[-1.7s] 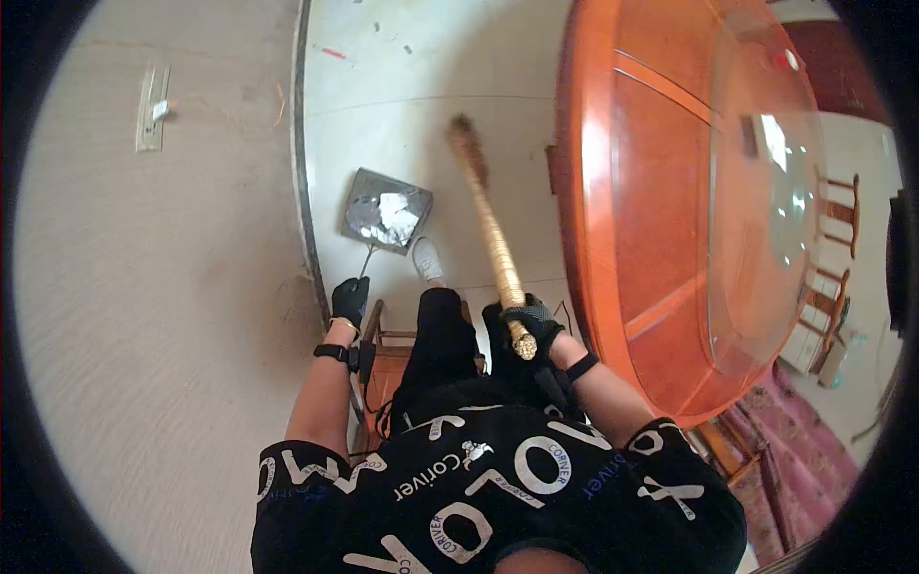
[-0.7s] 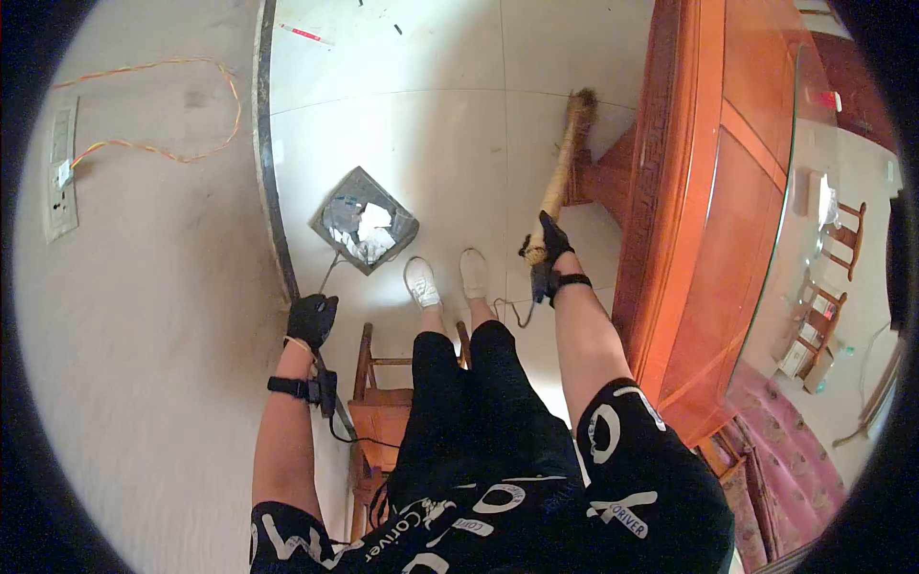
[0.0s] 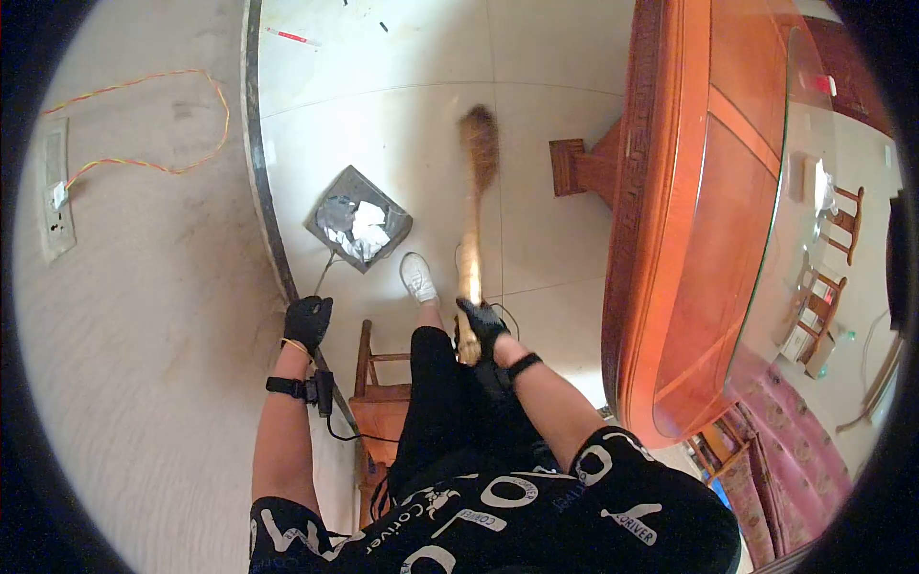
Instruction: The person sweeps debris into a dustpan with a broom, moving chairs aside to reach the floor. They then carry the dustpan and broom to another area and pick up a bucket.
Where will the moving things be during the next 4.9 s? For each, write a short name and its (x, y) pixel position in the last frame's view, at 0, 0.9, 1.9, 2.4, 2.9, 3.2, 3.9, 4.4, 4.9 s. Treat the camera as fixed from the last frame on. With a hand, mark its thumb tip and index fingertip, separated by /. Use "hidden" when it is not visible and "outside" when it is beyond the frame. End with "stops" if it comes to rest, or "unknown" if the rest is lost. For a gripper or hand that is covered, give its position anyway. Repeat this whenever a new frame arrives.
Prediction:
straw broom: (472, 230) (446, 258) (375, 166) (394, 246) (395, 259) (410, 253) (408, 159) outside outside
long-handled metal dustpan: (358, 220) (347, 228) (317, 245) (312, 255) (313, 253) (317, 250) (298, 249) (302, 116) (281, 58)
left hand: (328, 301)/(318, 309) (326, 307)/(318, 315) (318, 329)/(317, 337) (317, 323)/(318, 330) (314, 318)/(314, 326) (317, 324)/(317, 331) (296, 329)/(297, 335) (274, 211)/(277, 228) (250, 138)/(249, 156)
right hand: (465, 297)/(465, 307) (489, 360)/(507, 337) (428, 241)/(438, 215) (473, 324)/(484, 291) (454, 328)/(465, 302) (488, 345)/(499, 307) (472, 279)/(491, 254) (398, 28)/(417, 26) outside

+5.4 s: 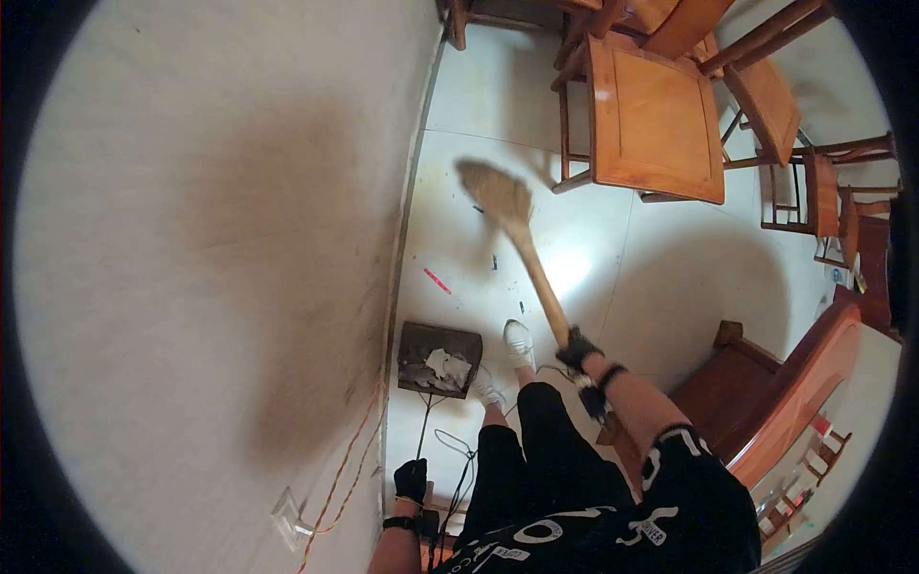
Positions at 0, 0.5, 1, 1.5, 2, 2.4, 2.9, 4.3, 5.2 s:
straw broom: (531, 261) (495, 150) (529, 296) (497, 286) (496, 194) (481, 293) (463, 275) (554, 277) (605, 338)
long-handled metal dustpan: (438, 360) (437, 366) (420, 365) (420, 374) (414, 375) (413, 379) (418, 393) (436, 404) (444, 400)
left hand: (424, 461)/(421, 474) (420, 467)/(418, 480) (414, 469)/(414, 479) (412, 471)/(413, 481) (416, 476)/(414, 483) stops
right hand: (555, 346)/(572, 326) (513, 221)/(522, 214) (625, 355)/(622, 326) (580, 339)/(579, 318) (551, 266)/(555, 247) (563, 352)/(563, 337) (544, 307)/(545, 293) (613, 342)/(614, 327) (601, 397)/(605, 394)

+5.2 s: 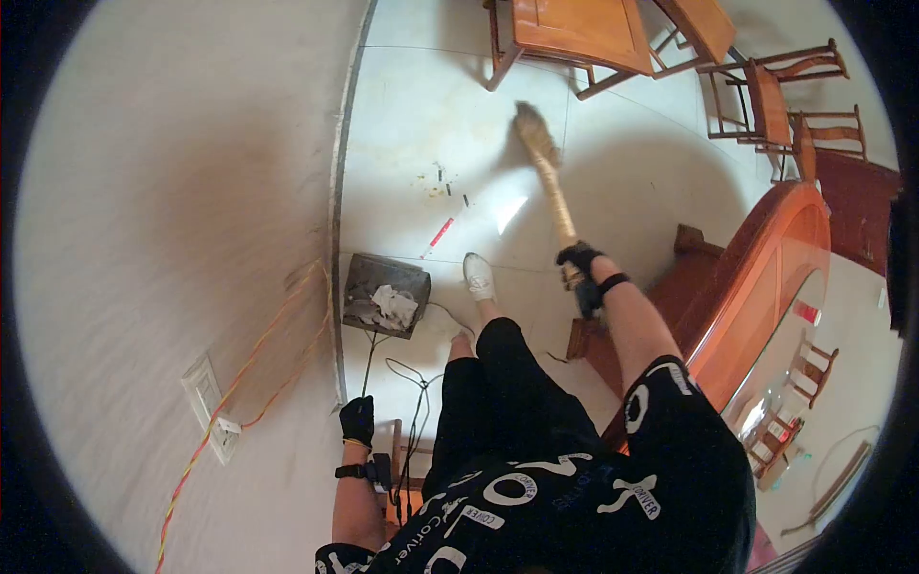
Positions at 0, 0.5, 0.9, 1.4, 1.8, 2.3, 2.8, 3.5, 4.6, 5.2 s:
straw broom: (553, 194) (613, 212) (555, 258) (676, 226) (570, 247) (561, 205) (510, 248) (536, 271) (533, 322) (529, 327)
long-handled metal dustpan: (385, 296) (400, 295) (413, 292) (417, 282) (432, 279) (417, 288) (397, 313) stops
left hand: (370, 399)/(367, 408) (373, 398)/(368, 405) (375, 392)/(367, 402) (367, 397)/(365, 407) (383, 387)/(379, 400) (378, 392)/(370, 399) (376, 397)/(367, 399) (373, 402)/(365, 407) (370, 405)/(363, 411) (373, 383)/(365, 389)
right hand: (562, 263)/(567, 261) (605, 272)/(607, 276) (572, 342)/(580, 332) (646, 243)/(643, 247) (571, 337)/(583, 322) (557, 283)/(563, 275) (546, 340)/(555, 318) (600, 355)/(604, 333) (591, 370)/(592, 353) (605, 378)/(603, 369)

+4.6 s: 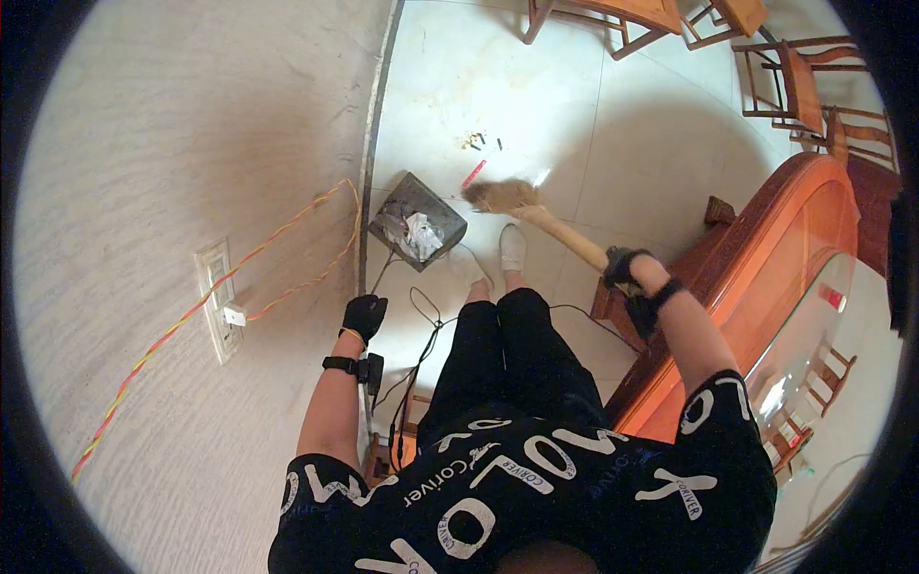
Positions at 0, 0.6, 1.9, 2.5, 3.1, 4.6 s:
straw broom: (554, 230) (549, 228) (572, 224) (491, 288) (558, 289) (573, 279)
long-handled metal dustpan: (418, 222) (417, 213) (424, 208) (432, 229) (430, 253) (471, 258)
left hand: (385, 301)/(376, 310) (391, 277)/(382, 285) (393, 276)/(384, 279) (394, 274)/(384, 278) (388, 303)/(379, 304) (421, 311)/(411, 317)
right hand: (609, 285)/(612, 270) (623, 286)/(621, 281) (586, 313)/(593, 308) (516, 357)/(525, 336) (529, 345)/(531, 346) (563, 389)/(576, 371)

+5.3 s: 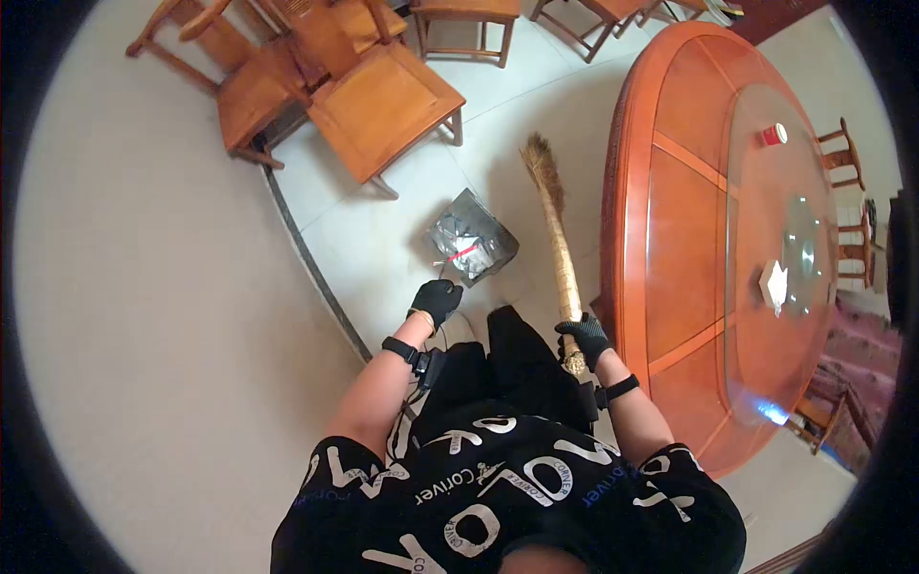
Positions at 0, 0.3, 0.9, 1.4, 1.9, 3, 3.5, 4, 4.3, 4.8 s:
straw broom: (560, 251) (572, 202) (577, 120) (602, 86) (548, 92) (609, 58) (671, 17) (724, 1) (736, 9) (748, 15)
long-handled metal dustpan: (471, 238) (507, 179) (546, 93) (535, 41) (541, 43) (567, 38) (649, 7) outside (710, 5) outside
left hand: (460, 292)/(450, 298) (490, 220)/(481, 225) (531, 108)/(521, 113) (527, 57)/(518, 62) (528, 52)/(519, 56) (541, 39)/(538, 40) outside outside outside outside
right hand: (557, 331)/(565, 325) (564, 278)/(574, 275) (565, 175)/(575, 182) (579, 100)/(579, 107) (555, 119)/(565, 135) (608, 79)/(609, 97) (667, 25)/(666, 37) (722, 2)/(719, 12) (731, 8)/(730, 18) (744, 14)/(742, 19)

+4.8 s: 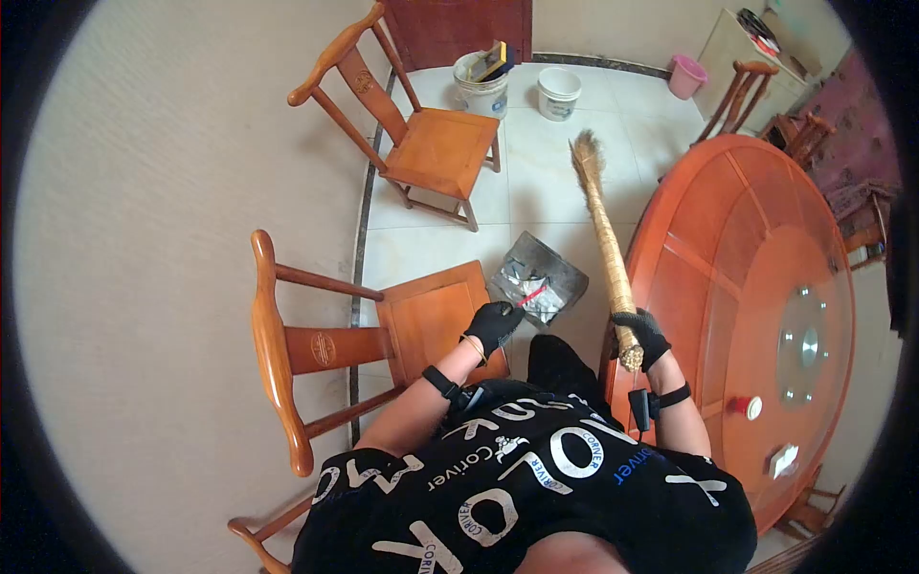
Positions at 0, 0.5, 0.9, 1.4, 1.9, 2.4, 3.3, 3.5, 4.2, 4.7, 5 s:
straw broom: (609, 247) (568, 139) (574, 116) (598, 74) (615, 57) (589, 19) outside outside outside outside outside
long-handled metal dustpan: (537, 280) (507, 159) (503, 107) (510, 21) outside outside (458, 7) (457, 15) (460, 0) (469, 8) (478, 19)
blue and yellow cardboard box: (492, 62) (492, 62) (492, 62) (492, 62) (492, 62) (492, 62) (481, 50) (477, 48) (468, 46) stops
left hand: (519, 312)/(513, 318) (492, 213)/(489, 220) (490, 146)/(480, 152) (466, 26)/(465, 26) outside outside (439, 9)/(440, 11) (436, 17)/(436, 20) outside outside outside
right hand: (616, 316)/(618, 315) (576, 168)/(577, 176) (583, 132)/(583, 139) (607, 87)/(607, 92) (626, 65)/(626, 69) (612, 34)/(616, 37) outside outside outside outside outside

